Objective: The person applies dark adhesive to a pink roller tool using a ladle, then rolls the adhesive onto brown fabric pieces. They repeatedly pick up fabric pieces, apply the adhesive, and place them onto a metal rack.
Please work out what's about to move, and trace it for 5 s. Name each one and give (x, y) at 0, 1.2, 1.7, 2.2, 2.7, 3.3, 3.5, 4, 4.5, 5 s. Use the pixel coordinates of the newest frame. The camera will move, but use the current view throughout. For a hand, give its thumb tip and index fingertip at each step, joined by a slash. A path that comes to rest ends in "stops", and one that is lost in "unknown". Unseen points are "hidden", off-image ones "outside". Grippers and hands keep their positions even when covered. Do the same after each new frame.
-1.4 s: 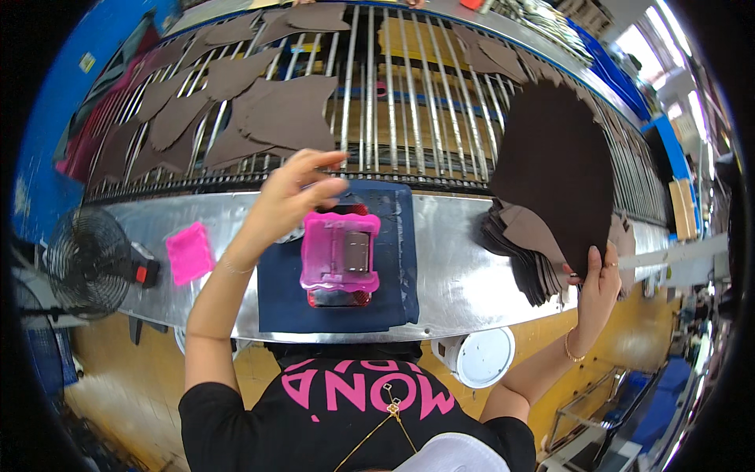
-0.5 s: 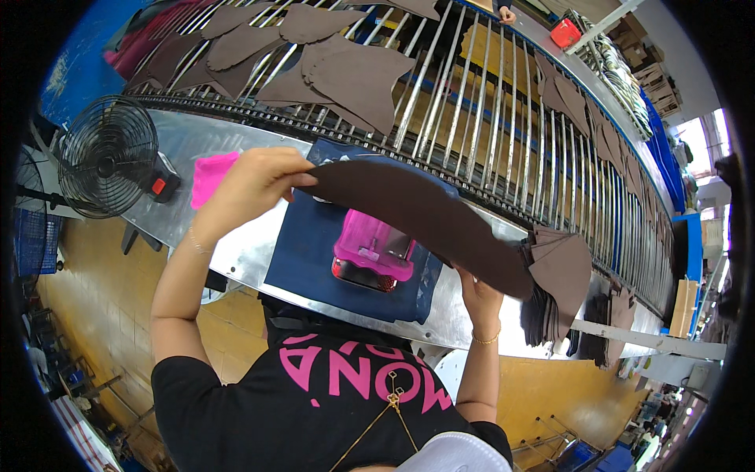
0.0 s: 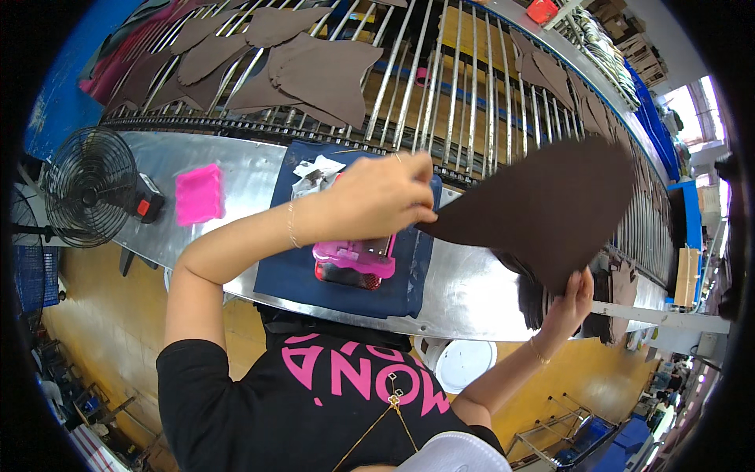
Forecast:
brown fabric piece: (549, 210) (452, 140) stops
brown fabric piece: hidden (560, 252) (527, 124) (348, 147) (473, 266) (515, 101) (441, 85) (403, 100) stops
brown fabric piece: hidden hidden hidden hidden hidden hidden hidden hidden (563, 248) (585, 234)
left hand: (420, 217)/(419, 203) (338, 143)/(344, 129) (367, 137)/(368, 111) (211, 152)/(214, 143) (366, 219)/(366, 209) (351, 83)/(341, 47) (284, 99)/(275, 68) (280, 115)/(269, 83) (317, 119)/(313, 84) (353, 148)/(357, 114)
right hand: (572, 272)/(575, 259) (569, 301)/(578, 303) (568, 243)/(578, 238) (396, 229)/(397, 213) (492, 298)/(497, 292) (538, 158)/(541, 167) (454, 120)/(457, 120) (507, 170)/(511, 172) (561, 287)/(572, 296) (591, 284)/(595, 276)

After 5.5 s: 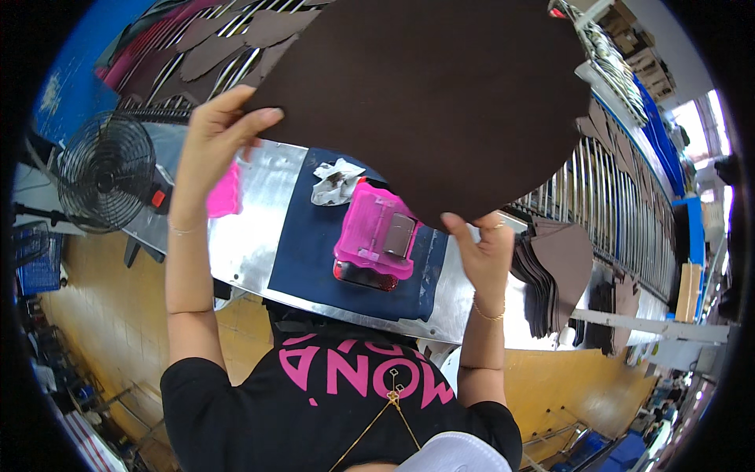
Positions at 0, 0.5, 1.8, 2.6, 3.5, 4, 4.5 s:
brown fabric piece: (436, 100) (395, 201) (467, 93) (424, 89) stops
brown fabric piece: hidden hidden hidden (576, 256) (524, 115) (365, 137) (504, 317)
left hand: (273, 115)/(277, 104) (297, 175)/(291, 174) (529, 27)/(559, 8) (362, 107)/(382, 70) (373, 119)/(373, 109) (237, 149)/(239, 146) (390, 232)/(398, 224)
right hand: (449, 219)/(455, 205) (451, 259)/(451, 248) (473, 132)/(481, 124) (566, 280)/(579, 287) (551, 233)/(552, 214) (424, 231)/(423, 224) (526, 306)/(527, 304)

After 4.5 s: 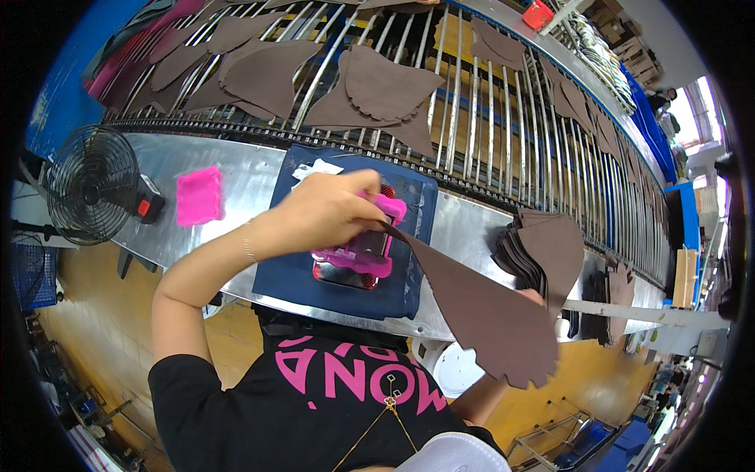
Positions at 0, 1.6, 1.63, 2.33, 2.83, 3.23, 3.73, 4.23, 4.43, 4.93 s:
brown fabric piece: (490, 313) (370, 88) stops
brown fabric piece: hidden (584, 228) (588, 215) (338, 111) (442, 262) (546, 272) (405, 20) (318, 32) (318, 37) (310, 34)
left hand: (366, 231)/(373, 223) (393, 116)/(385, 92) (410, 130)/(403, 103) (198, 147)/(200, 143) (346, 211)/(345, 202) (498, 235)/(544, 163) (353, 52)/(351, 48) (309, 58)/(295, 60) (308, 58)/(295, 61) (286, 52)/(291, 62)
right hand: (515, 299)/(517, 297) (591, 293)/(595, 287) (598, 290)/(601, 282) (391, 221)/(388, 214) (479, 298)/(480, 289) (614, 319)/(614, 316) (606, 264)/(608, 258) (570, 297)/(570, 296) (567, 300)/(568, 300) (556, 293)/(564, 297)

